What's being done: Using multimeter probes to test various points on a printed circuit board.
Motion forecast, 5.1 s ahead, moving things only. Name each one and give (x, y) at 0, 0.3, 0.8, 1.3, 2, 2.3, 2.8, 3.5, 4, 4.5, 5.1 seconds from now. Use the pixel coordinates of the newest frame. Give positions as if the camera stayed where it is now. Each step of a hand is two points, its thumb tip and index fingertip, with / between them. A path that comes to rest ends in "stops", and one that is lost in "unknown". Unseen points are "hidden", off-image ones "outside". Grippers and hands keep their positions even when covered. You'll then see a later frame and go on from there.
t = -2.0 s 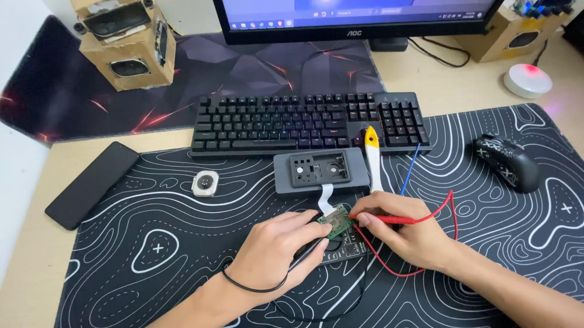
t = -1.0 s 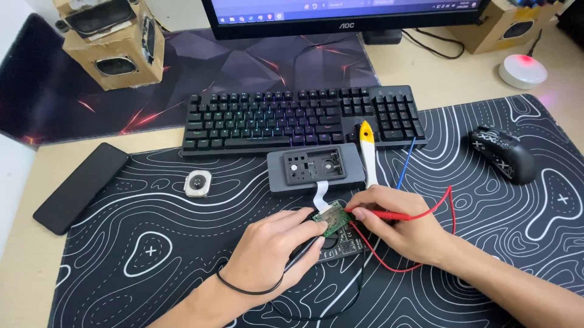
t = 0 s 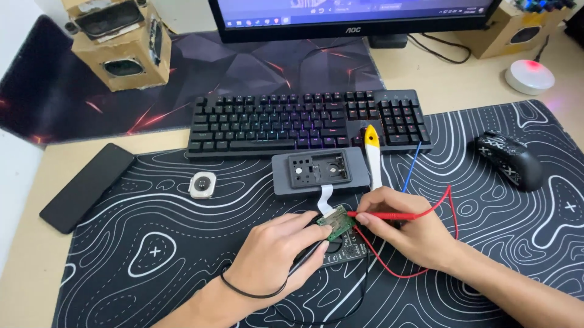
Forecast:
red multimeter probe: (383, 216) (383, 205) (380, 203) stops

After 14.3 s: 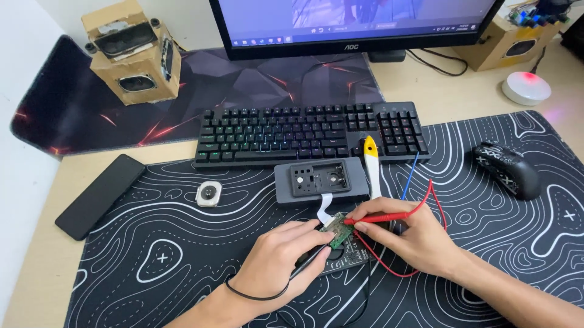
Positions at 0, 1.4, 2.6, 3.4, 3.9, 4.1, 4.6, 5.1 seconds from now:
red multimeter probe: (378, 218) (378, 220) (511, 147) (493, 144) (491, 142) (491, 143) (499, 146) (508, 146)
black patterned computer mouse: (506, 170) (506, 170) (508, 171) (491, 167) (491, 165) (490, 166) (498, 170) (506, 169)
right hand: (359, 227)/(351, 218) (359, 230)/(350, 218) (492, 160)/(496, 141) (475, 159)/(486, 142) (474, 158)/(486, 142) (473, 159)/(485, 144) (481, 160)/(492, 142) (487, 161)/(505, 143)

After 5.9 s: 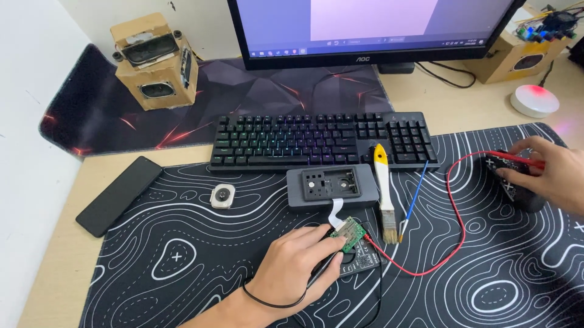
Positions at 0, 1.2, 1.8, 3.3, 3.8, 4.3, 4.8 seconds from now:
red multimeter probe: (517, 159) (517, 161) (517, 159) (515, 161) (510, 162) (389, 236) (380, 229)
right hand: (496, 173)/(514, 155) (497, 177)/(513, 158) (497, 175)/(512, 155) (495, 174)/(511, 154) (493, 164)/(498, 172) (377, 249)/(366, 244) (365, 234)/(355, 232)

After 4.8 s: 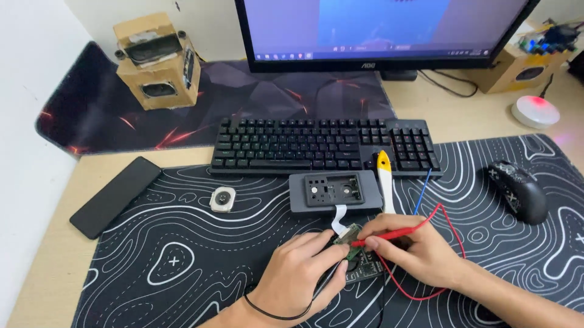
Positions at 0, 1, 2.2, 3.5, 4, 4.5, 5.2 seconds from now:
red multimeter probe: (384, 237) (389, 247) (396, 239) (397, 235) (397, 234) (396, 238) (393, 240)
right hand: (368, 242)/(358, 240) (366, 252)/(364, 245) (374, 242)/(369, 239) (373, 241)/(371, 241) (373, 241)/(371, 239) (374, 243)/(371, 242) (371, 246)/(365, 235)

